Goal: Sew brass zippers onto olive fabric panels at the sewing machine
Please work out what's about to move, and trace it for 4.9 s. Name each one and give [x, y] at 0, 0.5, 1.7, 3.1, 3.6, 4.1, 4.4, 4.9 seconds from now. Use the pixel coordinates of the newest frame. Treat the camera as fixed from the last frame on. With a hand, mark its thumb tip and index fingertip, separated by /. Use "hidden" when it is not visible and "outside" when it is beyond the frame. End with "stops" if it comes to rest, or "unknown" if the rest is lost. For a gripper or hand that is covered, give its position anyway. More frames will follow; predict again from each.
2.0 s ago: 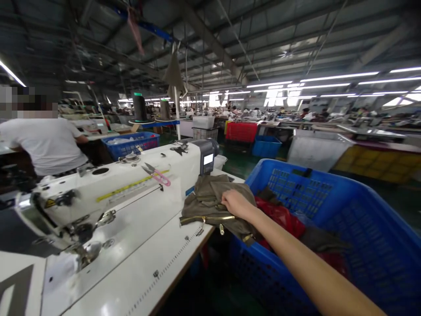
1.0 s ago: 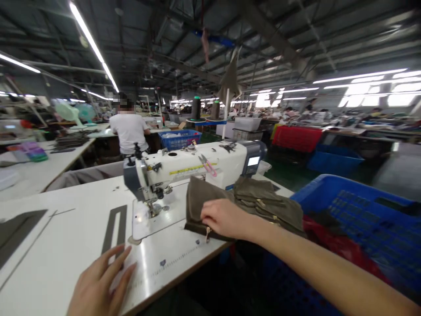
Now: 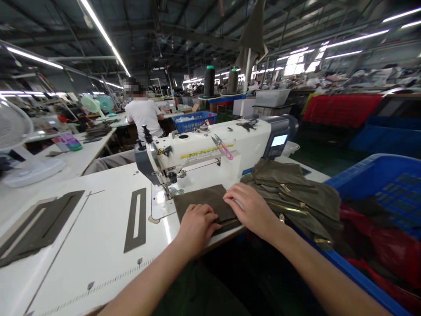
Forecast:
olive fabric panel with brass zipper: [205, 205] [209, 211] [196, 237] [204, 227] [202, 228] stops
slotted olive facing strip: [136, 219] [136, 219] [136, 219] [136, 219] [135, 221] [148, 241] [151, 246] [145, 237]
left hand: [218, 222]/[219, 221] [199, 199]/[202, 207] [168, 233]/[175, 217] [190, 258]/[181, 221] [150, 273]/[141, 233] [153, 292]/[151, 239] [144, 274]/[155, 241] [138, 229]/[149, 218]
right hand: [226, 200]/[224, 205] [237, 202]/[238, 185] [207, 206]/[209, 208] [188, 221]/[182, 208] [184, 227]/[177, 211] [182, 220]/[175, 209] [185, 220]/[175, 210] [182, 224]/[175, 210]

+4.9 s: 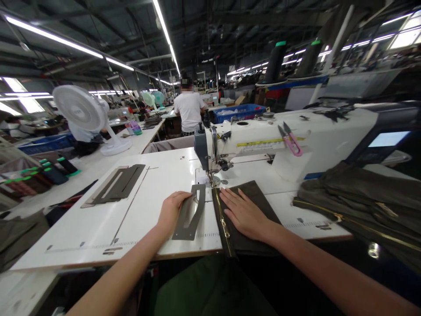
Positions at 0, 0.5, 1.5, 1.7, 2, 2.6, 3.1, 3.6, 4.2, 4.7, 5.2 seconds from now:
olive fabric panel with brass zipper: [245, 219] [248, 217] [251, 214] [250, 216] [250, 219] [242, 203] [241, 199] [241, 199] [239, 194] stops
slotted olive facing strip: [190, 212] [222, 225] [215, 220] [218, 222] [222, 226] [219, 214] [219, 210] [218, 208] [217, 202] [213, 194] [217, 198]
left hand: [186, 203]/[196, 196] [210, 208]/[219, 202] [210, 207]/[218, 197] [211, 204]/[219, 197] [213, 205]/[220, 200] [211, 192]/[217, 188] [212, 192]/[216, 188] [209, 191]/[216, 188] [209, 187]/[214, 187] [206, 197]/[215, 193] [213, 203]/[217, 199]
right hand: [225, 211]/[219, 195] [228, 212]/[217, 196] [223, 203]/[218, 187] [224, 207]/[220, 189] [227, 211]/[216, 193] [223, 198]/[213, 185] [224, 199]/[213, 187] [222, 197]/[212, 183] [219, 192]/[211, 181] [220, 216]/[215, 217] [223, 217]/[216, 220]

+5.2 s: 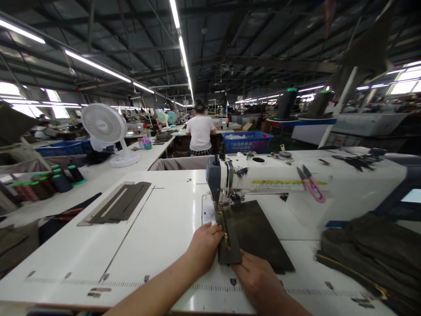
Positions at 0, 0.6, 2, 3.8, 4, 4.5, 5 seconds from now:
olive fabric panel with brass zipper: [253, 235] [249, 223] [247, 217] [249, 220] [251, 218] stops
slotted olive facing strip: [227, 235] [226, 224] [225, 217] [228, 215] [228, 215] [228, 220] [228, 220]
left hand: [223, 241]/[227, 237] [219, 225]/[223, 224] [225, 240]/[231, 238] [223, 237]/[228, 237] [224, 240]/[227, 240] [223, 240]/[229, 236] [222, 238]/[229, 237]
right hand: [235, 264]/[226, 266] [230, 243]/[225, 250] [222, 214]/[222, 212] unknown

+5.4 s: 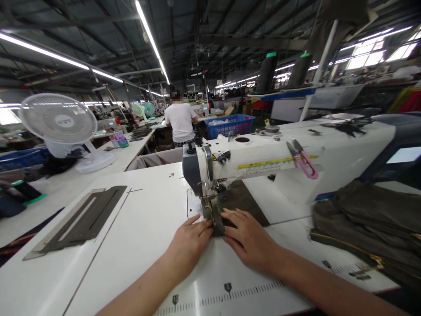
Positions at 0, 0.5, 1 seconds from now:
left hand: [209, 235]/[216, 234] [207, 220]/[213, 219] [207, 218]/[210, 220]
right hand: [227, 235]/[215, 229] [222, 222]/[212, 215] [217, 218]/[208, 211]

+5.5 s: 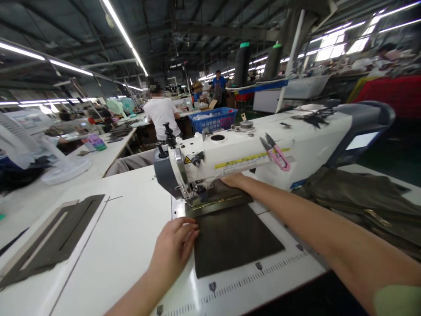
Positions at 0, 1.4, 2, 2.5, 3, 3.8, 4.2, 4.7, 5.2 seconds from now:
olive fabric panel with brass zipper: [232, 233] [231, 235] [229, 230] [229, 227] [224, 228] [203, 269] [207, 249] [224, 223] [233, 238]
slotted olive facing strip: [219, 203] [225, 201] [222, 198] [221, 196] [215, 199] [227, 229] [235, 231] [228, 216] [211, 253]
left hand: [196, 232]/[201, 229] [192, 220]/[194, 217] [189, 219]/[192, 217] [188, 216]/[191, 216] [185, 216]/[188, 216] [202, 235]/[205, 227] [194, 217]/[194, 218] [187, 217]/[188, 220] [192, 238]/[199, 231]

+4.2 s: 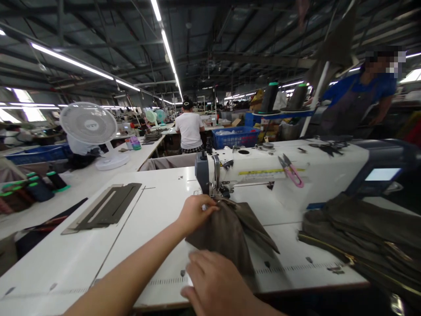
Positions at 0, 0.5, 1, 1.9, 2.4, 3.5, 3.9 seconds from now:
olive fabric panel with brass zipper: [225, 233] [241, 218] [247, 234] [245, 240] [246, 235] [241, 226] [240, 230]
slotted olive facing strip: [250, 225] [245, 213] [226, 242] [223, 243] [226, 244] [223, 233] [218, 231]
left hand: [217, 208]/[217, 208] [212, 206]/[212, 209] [212, 225]/[218, 222] [208, 219]/[212, 216] [212, 221]/[219, 216] [212, 230]/[220, 225] [207, 228]/[216, 224]
right hand: [191, 272]/[193, 258] [220, 225]/[214, 215] [233, 209]/[231, 209] [230, 205]/[228, 203] [222, 217]/[214, 209] [229, 266]/[219, 242] [221, 253]/[213, 239]

